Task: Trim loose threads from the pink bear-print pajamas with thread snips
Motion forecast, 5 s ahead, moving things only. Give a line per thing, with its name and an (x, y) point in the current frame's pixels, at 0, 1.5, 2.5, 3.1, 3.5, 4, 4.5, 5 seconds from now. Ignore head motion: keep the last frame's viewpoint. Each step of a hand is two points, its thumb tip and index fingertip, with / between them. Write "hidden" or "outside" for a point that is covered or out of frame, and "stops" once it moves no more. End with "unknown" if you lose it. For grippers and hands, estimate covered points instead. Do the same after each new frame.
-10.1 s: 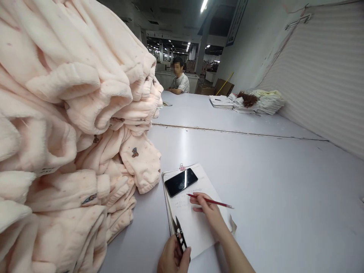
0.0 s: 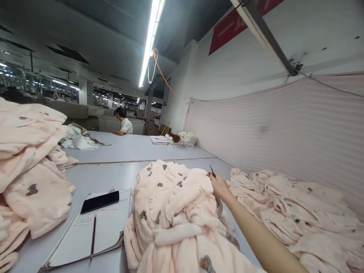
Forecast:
black thread snips: (213, 172) hidden outside outside outside outside outside outside
bundle of pink bear-print pajamas: (179, 220) (180, 217) outside outside outside outside outside outside

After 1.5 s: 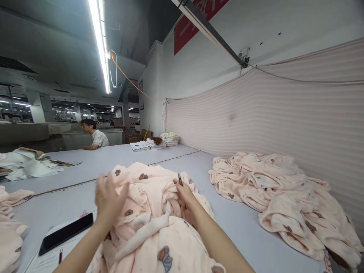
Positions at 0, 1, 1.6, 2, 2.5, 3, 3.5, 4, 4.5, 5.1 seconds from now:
bundle of pink bear-print pajamas: (155, 220) outside (171, 270) (170, 271) outside outside outside outside (172, 258) outside
left hand: (128, 189)/(114, 180) outside outside outside outside outside outside outside outside outside

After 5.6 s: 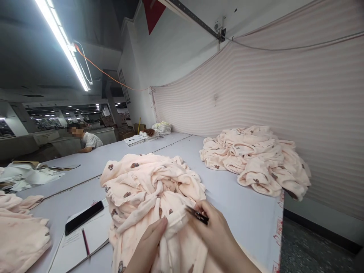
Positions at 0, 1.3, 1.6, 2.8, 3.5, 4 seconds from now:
black thread snips: (197, 215) (219, 219) (207, 216) (199, 227) (189, 229) (173, 238)
bundle of pink bear-print pajamas: (156, 211) (156, 222) (159, 225) (144, 255) (145, 230) (142, 225)
left hand: (167, 217)/(172, 224) (123, 200)/(145, 202) (176, 225)/(177, 223) (117, 227)/(112, 234) (170, 243)/(168, 250) (158, 239)/(152, 246)
right hand: (196, 218)/(195, 217) (207, 222)/(213, 225) (202, 221)/(204, 223) (188, 232)/(189, 233) (181, 237)/(185, 233) (175, 242)/(169, 238)

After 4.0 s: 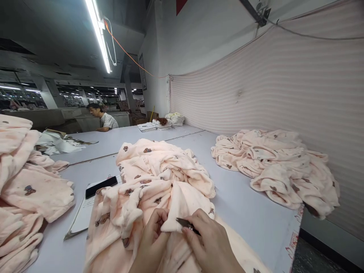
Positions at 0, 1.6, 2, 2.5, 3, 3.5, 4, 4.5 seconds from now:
black thread snips: (188, 225) (197, 224) (195, 221) (198, 222) (220, 211) (218, 202) (201, 232) (196, 228)
left hand: (174, 222)/(168, 227) (167, 207)/(182, 208) (164, 204)/(179, 207) (158, 198)/(162, 195) (178, 202)/(178, 208) (209, 230)/(201, 228) (181, 218)/(184, 212) (177, 227)/(179, 215)
right hand: (190, 229)/(183, 224) (190, 223)/(186, 220) (190, 217)/(186, 216) (195, 219)/(191, 220) (216, 212)/(215, 216) (210, 203)/(207, 203) (200, 233)/(200, 234) (195, 229)/(189, 224)

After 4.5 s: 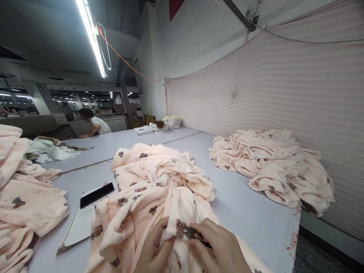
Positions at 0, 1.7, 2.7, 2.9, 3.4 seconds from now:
black thread snips: (195, 234) (208, 215) (179, 217) (180, 232) (198, 238)
bundle of pink bear-print pajamas: (159, 209) (158, 212) (149, 231) (147, 232) (148, 226)
left hand: (175, 234)/(178, 221) (137, 191)/(145, 190) (131, 239)/(150, 237) (133, 257)/(129, 272) (164, 243)/(169, 229)
right hand: (194, 235)/(188, 230) (201, 215)/(208, 219) (170, 228)/(169, 220) (174, 240)/(177, 237) (185, 239)/(188, 231)

